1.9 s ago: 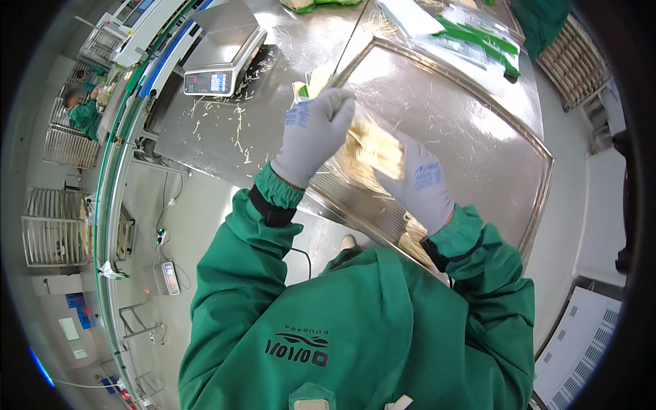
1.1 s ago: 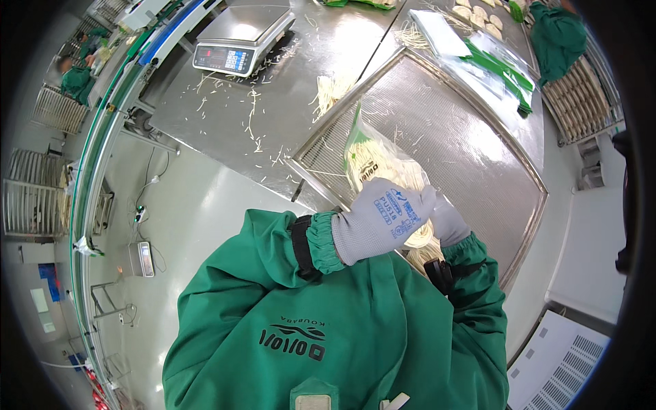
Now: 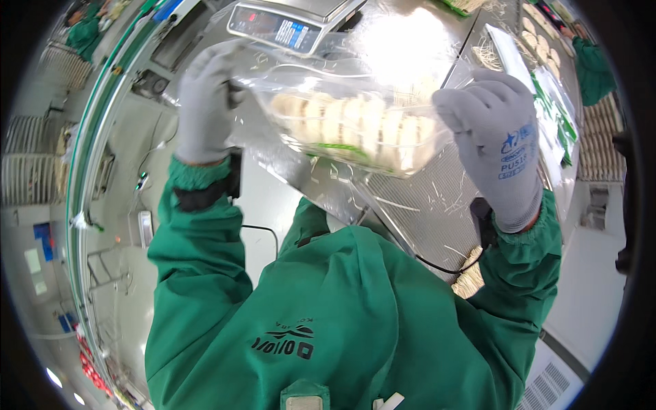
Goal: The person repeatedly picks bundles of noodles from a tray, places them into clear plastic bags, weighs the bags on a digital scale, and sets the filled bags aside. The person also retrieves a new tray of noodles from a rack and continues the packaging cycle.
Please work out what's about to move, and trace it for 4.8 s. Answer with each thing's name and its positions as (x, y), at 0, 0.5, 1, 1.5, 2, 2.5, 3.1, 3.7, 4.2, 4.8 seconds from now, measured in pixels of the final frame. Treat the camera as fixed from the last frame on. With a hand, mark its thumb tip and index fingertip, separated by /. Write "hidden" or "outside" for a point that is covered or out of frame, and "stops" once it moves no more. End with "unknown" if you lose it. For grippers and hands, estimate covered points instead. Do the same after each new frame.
clear and green plastic noodle bag: (348, 123) (277, 76) (278, 77) (278, 77) (278, 77) (278, 77) (273, 88) (259, 111) (331, 124) (342, 120)
small dried noodle bundle: (420, 100) (420, 100) (435, 94) (391, 105) (303, 92) (245, 33) (247, 84) (307, 140) hidden hidden
small dried noodle bundle: (402, 106) (402, 106) (402, 106) (392, 124) (315, 115) (283, 53) (265, 98) (331, 161) hidden hidden
left hand: (235, 50)/(246, 46) (214, 75)/(223, 75) (205, 90)/(212, 86) (256, 128)/(263, 99) (330, 117)/(347, 104) (240, 82)/(245, 63) (223, 73)/(225, 67) (310, 123)/(309, 78) (376, 175)/(390, 133) (393, 169)/(406, 134)
right hand: (461, 119)/(452, 114) (435, 91)/(454, 103) (425, 84)/(430, 86) (382, 100)/(393, 99) (324, 141)/(354, 87) (309, 53)/(306, 25) (276, 108)/(278, 97) (324, 147)/(313, 153) (364, 186)/(362, 169) (368, 178)/(370, 148)

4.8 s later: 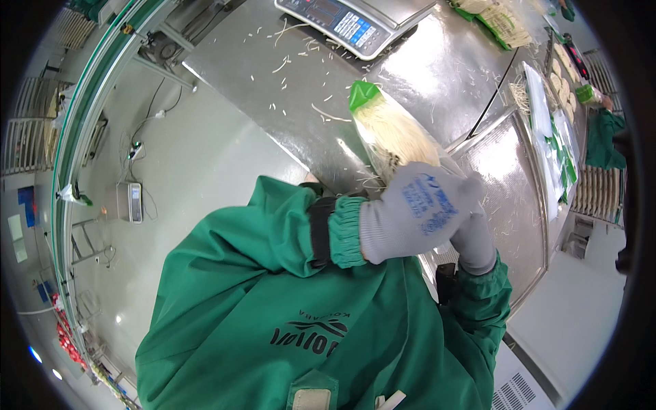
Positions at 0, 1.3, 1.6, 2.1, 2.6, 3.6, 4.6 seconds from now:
clear and green plastic noodle bag: (400, 138) outside outside outside (508, 34) (492, 29) (492, 29)
bunch of folded noodle bundles: hidden hidden hidden hidden hidden (458, 294) (449, 227)
left hand: (458, 209)/(474, 181) outside outside outside (261, 6)/(268, 4) (397, 139)/(397, 127) (369, 155)/(369, 148)
right hand: (433, 211)/(437, 182) outside (498, 4)/outside outside (544, 39)/(538, 48) (465, 288)/(473, 289) (465, 228)/(463, 223)

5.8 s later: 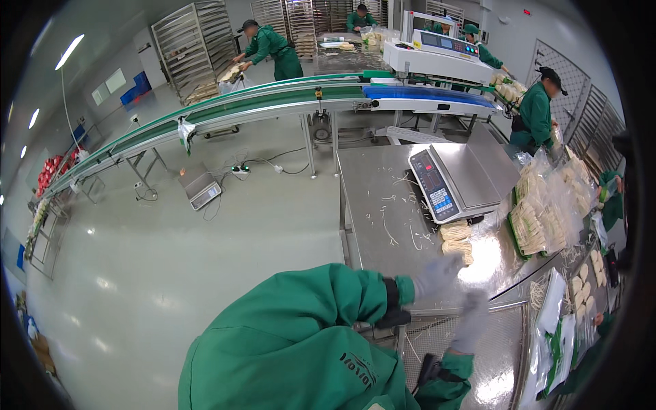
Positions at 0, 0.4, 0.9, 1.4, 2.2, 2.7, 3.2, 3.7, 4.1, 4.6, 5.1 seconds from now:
steel mesh tray: (466, 364) (466, 364) (466, 364) (466, 364) outside outside outside outside hidden hidden hidden
left hand: (463, 285)/(466, 274) (460, 392)/(447, 390) (384, 153)/(397, 156) (424, 272)/(418, 263) (421, 371)/(411, 374) (400, 401)/(382, 405) outside unknown
right hand: (480, 297)/(475, 291) (518, 352)/(525, 344) (522, 389)/(528, 378) outside unknown

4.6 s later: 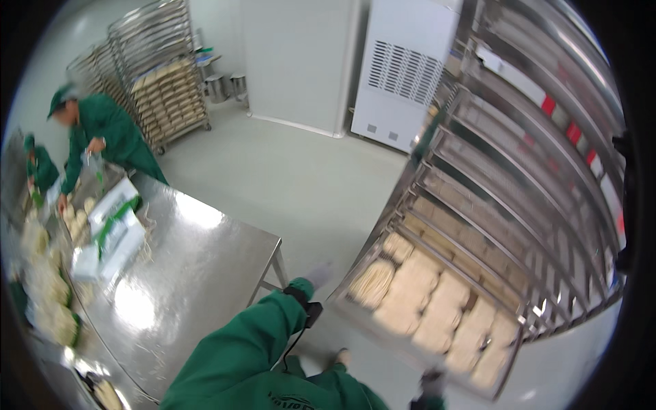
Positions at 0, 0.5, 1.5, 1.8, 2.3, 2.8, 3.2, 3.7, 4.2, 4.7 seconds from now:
steel mesh tray of noodle bundles: (436, 307) (385, 375) (201, 320) (154, 316) stops
clear and green plastic noodle bag: hidden hidden (123, 241) (123, 241) (109, 239) (82, 324) (114, 389) (106, 391) (118, 402) (113, 395)
left hand: (345, 267)/(342, 269) (327, 335)/(321, 327) (143, 386)/(132, 382) (150, 384)/(136, 380) (155, 380)/(141, 378) (125, 375)/(128, 370) (111, 398)/(115, 391) outside/(118, 406) outside/(117, 406) outside/(124, 403)
right hand: (428, 374)/(432, 372) outside (287, 350)/(291, 352) (127, 269)/(126, 259) (104, 248)/(107, 244) (119, 341)/(117, 341) (127, 400)/(126, 391) (108, 384)/(116, 387) (106, 409)/(101, 397) (89, 394)/(104, 398)

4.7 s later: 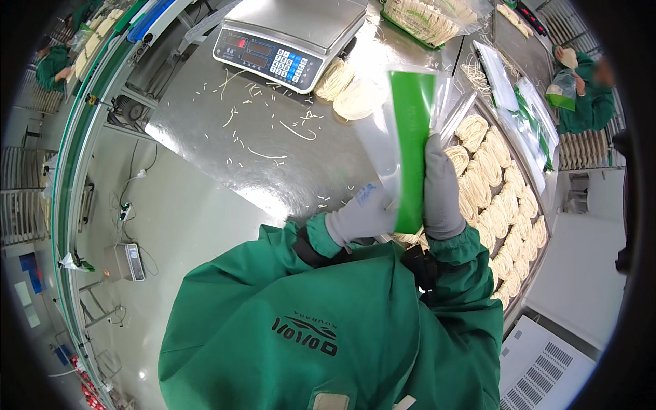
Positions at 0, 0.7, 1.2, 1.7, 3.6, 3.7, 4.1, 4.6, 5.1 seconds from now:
clear and green plastic noodle bag: (400, 149) (394, 157) (350, 165) (342, 149) (374, 163) (367, 163) (383, 175) (407, 194) (419, 206)
bunch of folded noodle bundles: (492, 157) (492, 157) (492, 157) (492, 157) (492, 157) (492, 157) (480, 149) (473, 166) (481, 176)
left hand: (401, 210)/(406, 188) (344, 178)/(355, 181) (352, 166)/(352, 183) (374, 175)/(377, 193) (354, 173)/(361, 145) (327, 162)/(331, 137) (269, 184)/(270, 158) (298, 196)/(294, 172) (315, 179)/(314, 155)
right hand: (433, 138)/(414, 154) (436, 167)/(440, 143) (380, 189)/(383, 188) (386, 169)/(379, 167) (382, 216)/(368, 195) (429, 204)/(412, 192) (481, 143)/(496, 137) (474, 164)/(482, 154) (492, 169)/(490, 159)

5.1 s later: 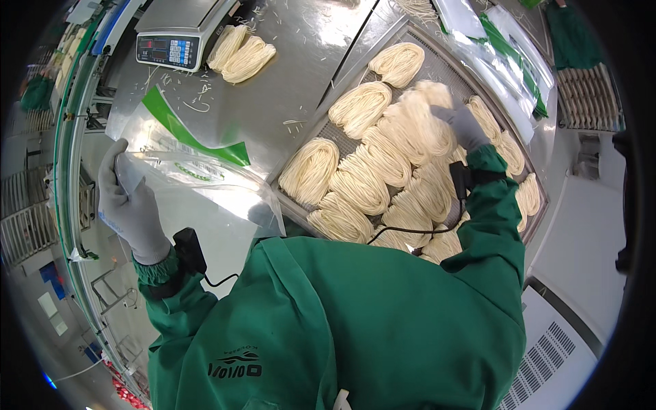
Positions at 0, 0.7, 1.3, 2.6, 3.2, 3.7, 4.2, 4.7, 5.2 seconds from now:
clear and green plastic noodle bag: (195, 169) (199, 140) (178, 143) (177, 184) (194, 179) (191, 180) (171, 174) (191, 181) (195, 181)
bunch of folded noodle bundles: (425, 118) (402, 146) (240, 134) (170, 195) (186, 194) (175, 199) (175, 186) (175, 176) (182, 177)
bunch of folded noodle bundles: (371, 174) (371, 174) hidden (377, 172) (358, 214) (339, 232) (219, 155) (210, 178) (219, 179)
folded dried noodle bundle: (398, 64) (398, 64) (398, 64) (398, 64) (398, 64) (398, 64) (398, 64) (403, 67) (384, 104)
left hand: (120, 164)/(121, 146) (144, 105)/(136, 90) (243, 169)/(238, 142) (131, 155)/(127, 139) (142, 148)/(140, 130) (157, 143)/(155, 125) (204, 178)/(201, 158) (134, 188)/(136, 174) (128, 190)/(131, 178)
right hand: (436, 107)/(438, 96) (405, 147)/(425, 125) (252, 159)/(245, 132) (394, 149)/(419, 140) (364, 217)/(374, 197) (343, 238)/(354, 208) (245, 190)/(238, 161) (414, 54)/(417, 53) (395, 86)/(403, 93)

